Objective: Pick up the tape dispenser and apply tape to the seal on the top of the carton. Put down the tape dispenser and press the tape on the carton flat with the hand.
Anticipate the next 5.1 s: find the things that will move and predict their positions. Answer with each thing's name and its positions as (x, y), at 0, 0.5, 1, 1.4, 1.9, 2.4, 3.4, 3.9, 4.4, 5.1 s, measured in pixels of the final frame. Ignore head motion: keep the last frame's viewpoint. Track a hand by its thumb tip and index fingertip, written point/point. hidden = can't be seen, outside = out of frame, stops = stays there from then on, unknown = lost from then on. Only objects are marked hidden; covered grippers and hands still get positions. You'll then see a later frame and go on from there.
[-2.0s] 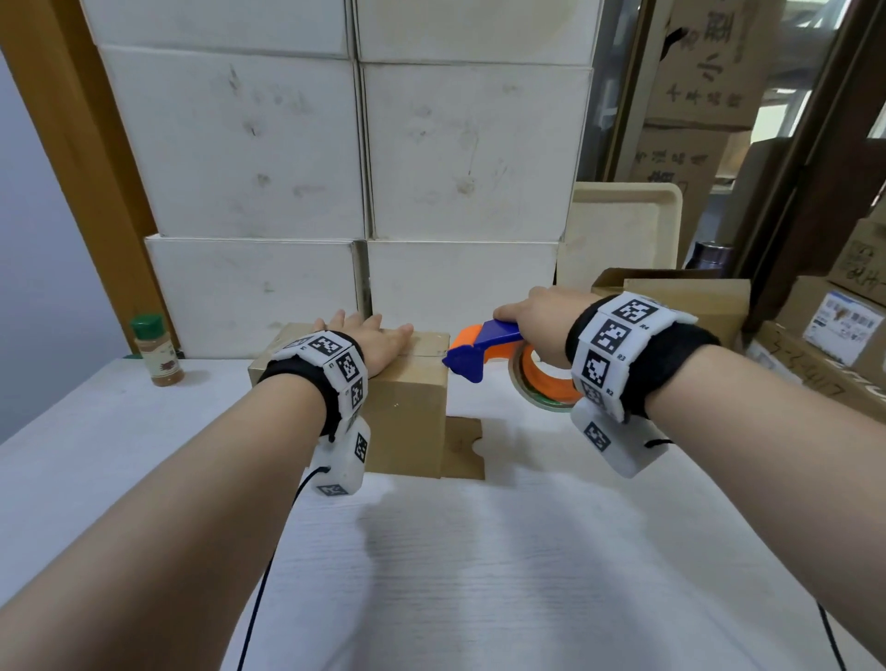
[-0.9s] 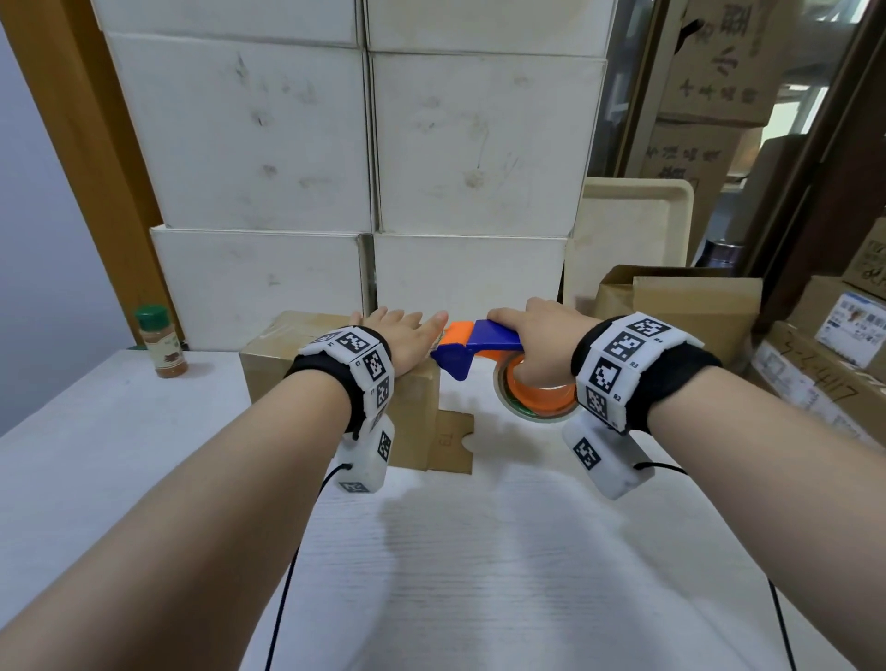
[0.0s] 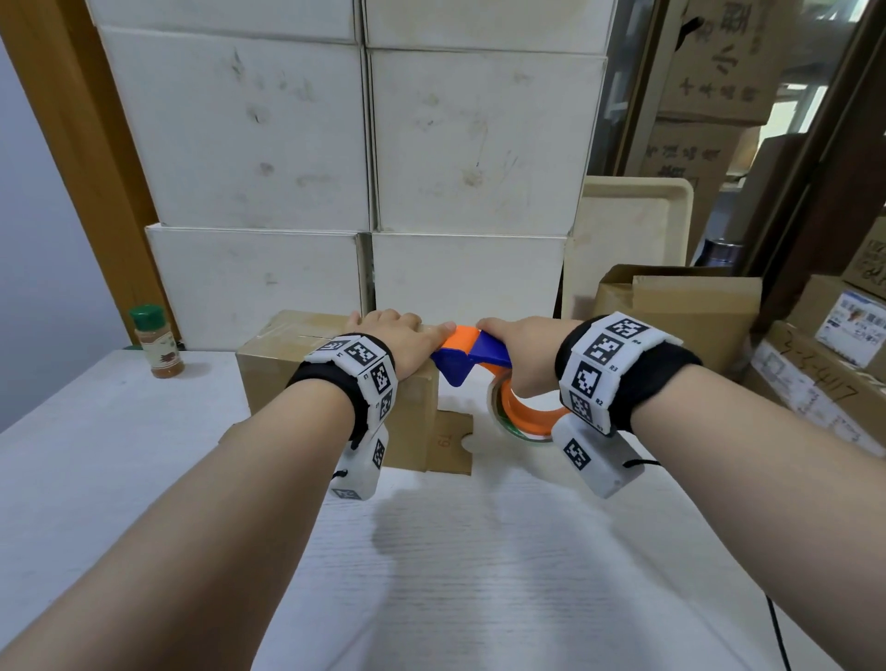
orange and blue tape dispenser: (504, 380) (512, 375) (517, 376) (532, 381) (528, 378) (509, 377) (493, 380) (511, 393) (514, 405) (526, 409)
left hand: (453, 342)/(435, 328) (459, 326)/(429, 337) (465, 339)/(428, 344) (484, 347)/(424, 354) (469, 351)/(412, 349) (463, 353)/(413, 340) (471, 353)/(407, 333) (446, 318)/(400, 326) (436, 318)/(399, 329) (436, 315)/(399, 327)
right hand: (512, 382)/(481, 339) (522, 367)/(480, 323) (524, 368)/(479, 317) (536, 370)/(496, 329) (531, 371)/(495, 334) (520, 371)/(490, 336) (512, 380)/(510, 356) (518, 399)/(536, 389) (521, 412)/(547, 394) (547, 387)/(555, 398)

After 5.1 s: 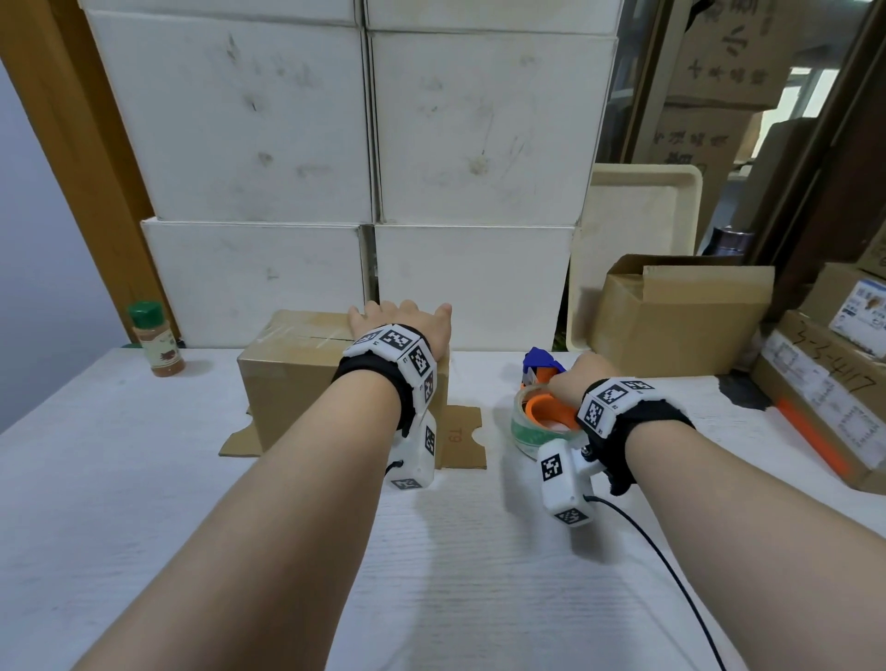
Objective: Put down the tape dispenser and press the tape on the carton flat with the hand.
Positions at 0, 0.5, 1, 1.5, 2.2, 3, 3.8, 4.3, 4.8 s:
orange and blue tape dispenser: (541, 405) (547, 439) stops
small brown taped carton: (335, 385) (366, 382) (373, 384) (375, 384) (379, 384) (420, 381) stops
left hand: (443, 310)/(405, 322) (448, 267)/(426, 293) (422, 274)/(427, 302) (416, 273)/(425, 299) (405, 284)/(420, 284) (437, 312)/(356, 316) (368, 325)/(352, 321) (386, 307)/(361, 316) (394, 315)/(353, 317)
right hand: (557, 381)/(566, 393) (463, 302)/(478, 308) (434, 326)/(467, 299) (444, 326)/(470, 308) (434, 330)/(433, 336) (455, 319)/(461, 345) (478, 312)/(480, 331) (459, 324)/(470, 337) (482, 310)/(476, 334)

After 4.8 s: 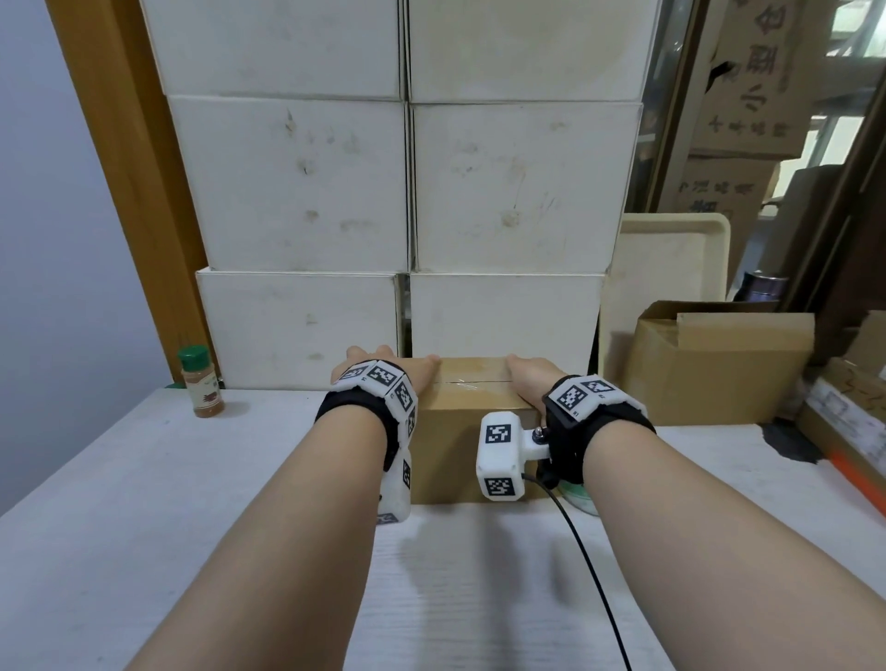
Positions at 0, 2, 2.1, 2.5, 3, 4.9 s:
small brown taped carton: (447, 427) (441, 410) (441, 398) (450, 353) (461, 366) (464, 399)
right hand: (516, 356)/(510, 380) (512, 333)/(522, 383) (517, 324)/(528, 371) (566, 309)/(552, 305) (576, 317)/(568, 354) (571, 311)/(557, 362)

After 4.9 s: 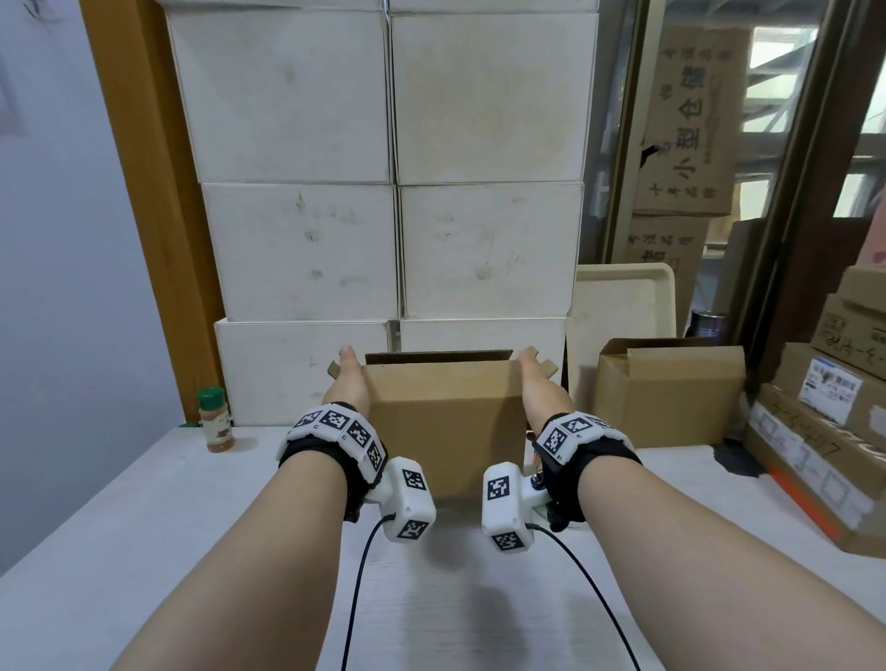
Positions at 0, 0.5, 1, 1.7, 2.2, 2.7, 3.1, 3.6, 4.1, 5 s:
small brown taped carton: (444, 425) (447, 449) (446, 444) (442, 450) (442, 456) (440, 455) (433, 450) (436, 447) stops
right hand: (528, 350)/(522, 392) (542, 391)/(541, 398) (536, 388)/(519, 388) (499, 412)/(496, 415) (517, 377)/(528, 348) (462, 375)/(455, 369) (467, 372)/(464, 377) (464, 376)/(460, 369) (471, 364)/(462, 369) (455, 384)/(459, 377)

